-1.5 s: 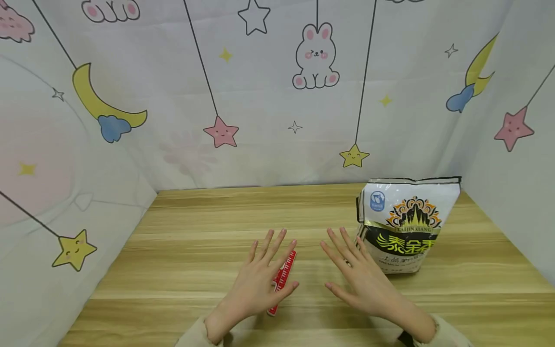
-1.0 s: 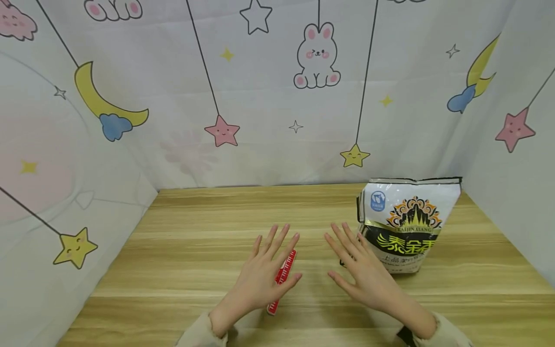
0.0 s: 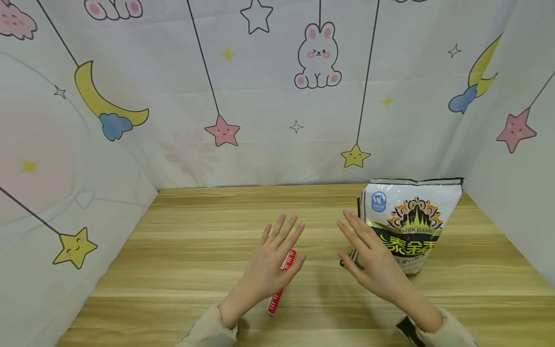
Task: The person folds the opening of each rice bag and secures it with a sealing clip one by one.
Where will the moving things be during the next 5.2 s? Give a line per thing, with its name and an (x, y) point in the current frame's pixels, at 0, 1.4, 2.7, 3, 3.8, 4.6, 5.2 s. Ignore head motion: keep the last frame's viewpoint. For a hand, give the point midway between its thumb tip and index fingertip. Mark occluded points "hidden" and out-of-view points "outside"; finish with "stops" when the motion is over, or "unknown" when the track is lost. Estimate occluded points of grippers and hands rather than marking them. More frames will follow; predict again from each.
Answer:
left hand: (299, 239) (315, 218) (338, 209) (344, 209) (355, 212) stops
right hand: (332, 236) (364, 202) (381, 181) (378, 179) (374, 181) (377, 180) (380, 182)

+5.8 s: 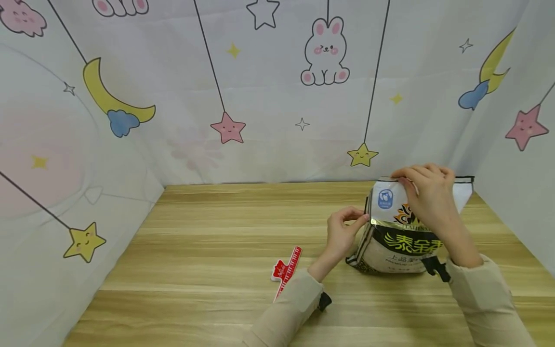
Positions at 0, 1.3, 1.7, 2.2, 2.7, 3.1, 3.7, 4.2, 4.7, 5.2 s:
left hand: (361, 215) (362, 215) (364, 214) (368, 209) (366, 209) (364, 210) (362, 208) (363, 198) (367, 199) (374, 203)
right hand: (389, 178) (393, 177) (392, 178) (392, 179) (391, 181) (392, 182) (394, 182) (389, 188) (386, 191) (390, 194)

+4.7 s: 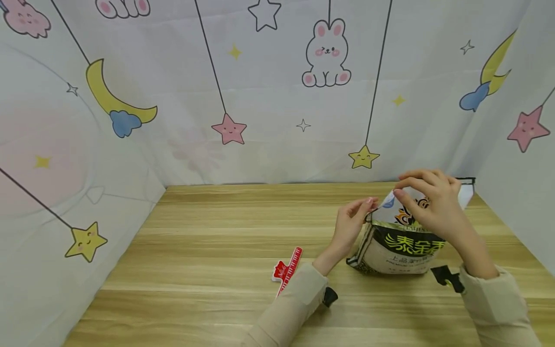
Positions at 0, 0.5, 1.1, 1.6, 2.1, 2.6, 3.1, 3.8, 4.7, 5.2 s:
left hand: (368, 200) (375, 204) (377, 207) (376, 208) (373, 207) (373, 207) (371, 208) (375, 208) (370, 210) (368, 211)
right hand: (387, 192) (391, 196) (390, 193) (386, 192) (389, 190) (393, 188) stops

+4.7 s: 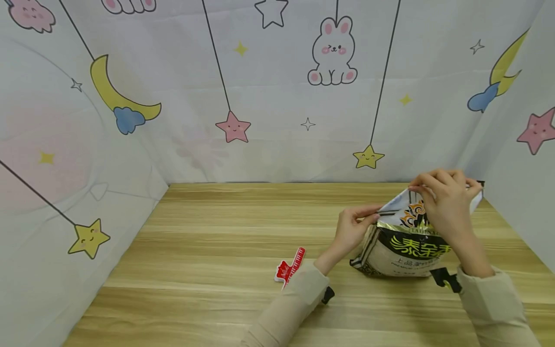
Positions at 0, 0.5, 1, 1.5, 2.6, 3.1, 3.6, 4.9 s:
left hand: (375, 211) (373, 212) (370, 214) (362, 216) (339, 232) (326, 234) (305, 241) (282, 267)

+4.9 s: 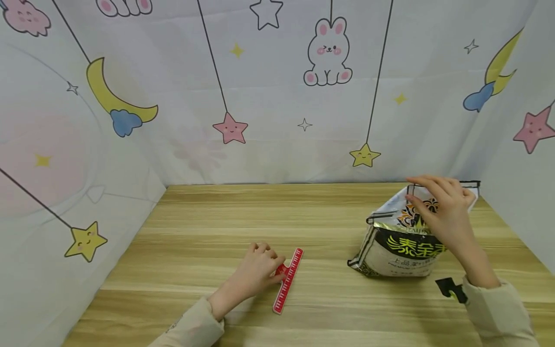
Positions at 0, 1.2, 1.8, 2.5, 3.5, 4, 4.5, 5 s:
red and white sealing clip: (288, 280) (290, 281) (291, 279) (292, 273) (294, 267) (298, 263) (306, 252) (315, 243)
left hand: (280, 267) (283, 267) (286, 266) (289, 265) (291, 262) (293, 259) (301, 249) (311, 232)

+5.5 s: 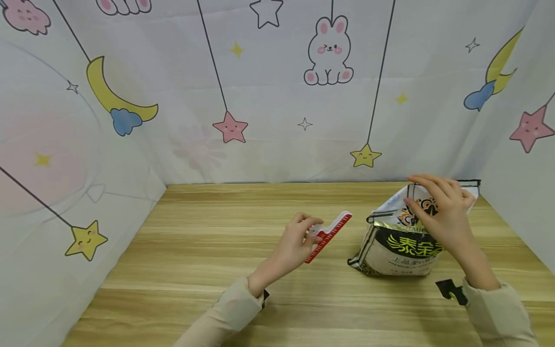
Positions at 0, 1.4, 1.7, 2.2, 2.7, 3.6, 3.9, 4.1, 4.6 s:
red and white sealing clip: (327, 236) (341, 221) (346, 221) (349, 221) (352, 222) (356, 220) (357, 222) (360, 221) (363, 221)
left hand: (316, 229) (328, 216) (333, 215) (337, 214) (339, 214) (339, 215) (339, 217) (341, 217) (345, 217)

